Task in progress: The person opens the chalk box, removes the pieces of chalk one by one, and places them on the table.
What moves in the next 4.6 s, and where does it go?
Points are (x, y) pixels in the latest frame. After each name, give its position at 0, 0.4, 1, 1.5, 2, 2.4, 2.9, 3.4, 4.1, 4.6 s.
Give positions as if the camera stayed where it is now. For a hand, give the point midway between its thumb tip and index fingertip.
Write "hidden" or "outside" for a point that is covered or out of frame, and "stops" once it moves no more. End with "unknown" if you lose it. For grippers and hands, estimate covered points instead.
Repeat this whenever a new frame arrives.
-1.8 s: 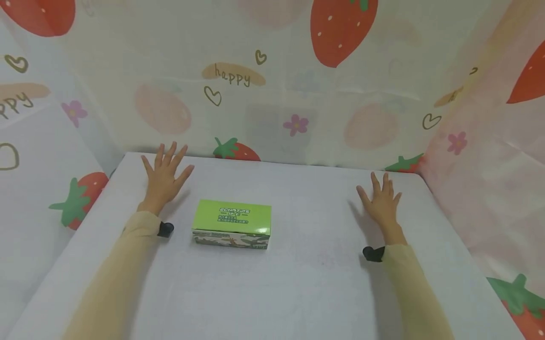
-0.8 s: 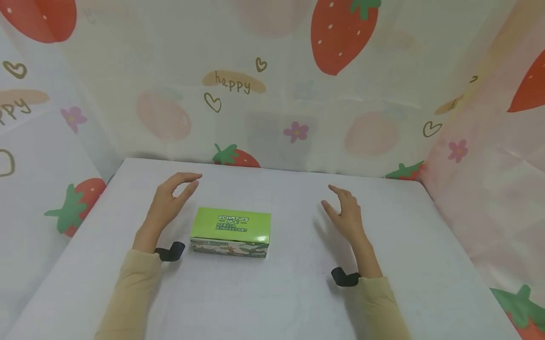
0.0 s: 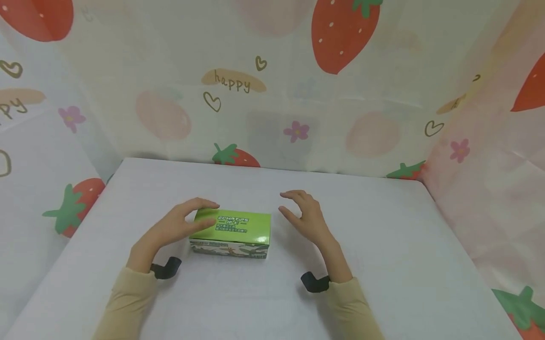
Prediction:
left hand: (218, 211) (215, 214) (209, 216) (211, 223) stops
right hand: (277, 200) (258, 211) (245, 225) (246, 228) (246, 228) (247, 228) (250, 227) (251, 225) (266, 213) (267, 216)

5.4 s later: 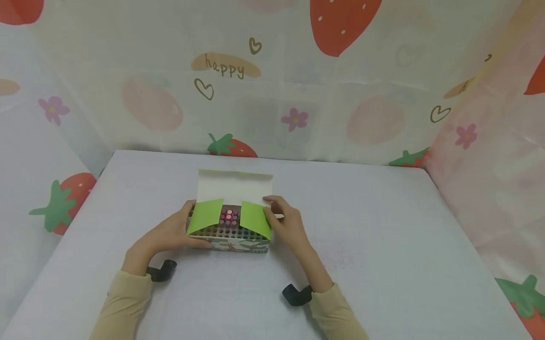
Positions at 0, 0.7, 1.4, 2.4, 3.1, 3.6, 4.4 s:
left hand: (208, 218) (210, 203) (199, 200) (209, 204) (216, 216) (216, 217) unknown
right hand: (262, 202) (260, 203) (260, 203) (260, 204) (260, 204) (261, 200) (212, 234)

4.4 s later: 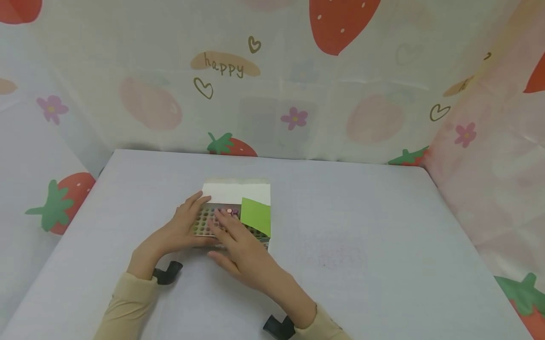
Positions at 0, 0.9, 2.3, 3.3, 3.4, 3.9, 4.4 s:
right hand: (211, 233) (229, 218) (248, 208) (249, 208) unknown

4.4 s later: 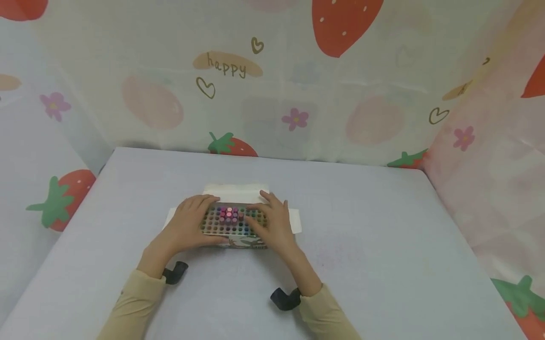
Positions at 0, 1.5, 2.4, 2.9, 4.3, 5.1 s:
reddish-brown chalk stick: (241, 218) (245, 210) (293, 204) (310, 215) (308, 236) (307, 237)
right hand: (245, 210) (248, 200) (294, 192) (310, 201) (304, 221) (303, 220)

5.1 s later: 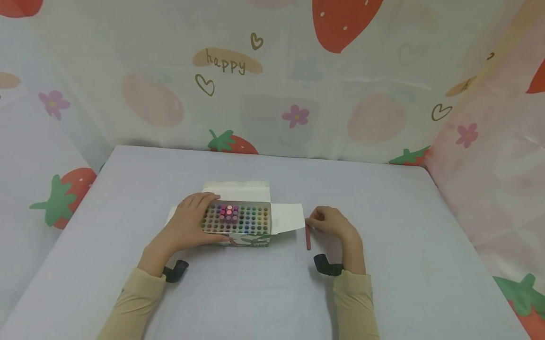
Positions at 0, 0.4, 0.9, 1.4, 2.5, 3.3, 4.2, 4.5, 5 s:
mauve chalk stick: (234, 218) (234, 218) (234, 218) (234, 218) (234, 218) (235, 219) (235, 215) (237, 215) (246, 210)
right hand: (304, 218) (304, 208) (302, 196) (280, 193) (238, 217) (236, 217) (238, 210) (240, 206) (252, 198)

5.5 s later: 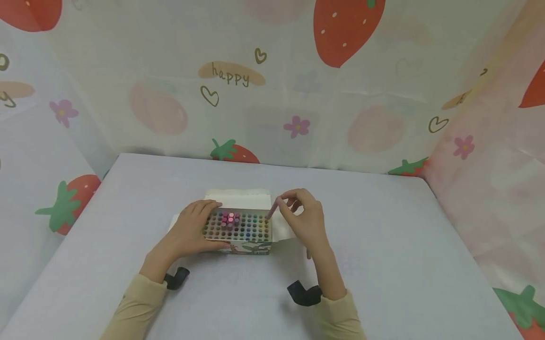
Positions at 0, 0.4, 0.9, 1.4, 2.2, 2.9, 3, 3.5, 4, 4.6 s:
mauve chalk stick: (272, 210) (293, 213) (314, 225) (320, 239) (315, 244) stops
right hand: (277, 199) (295, 201) (314, 210) (317, 222) (311, 227) (311, 212) (310, 208) (294, 199) (262, 208) (243, 217)

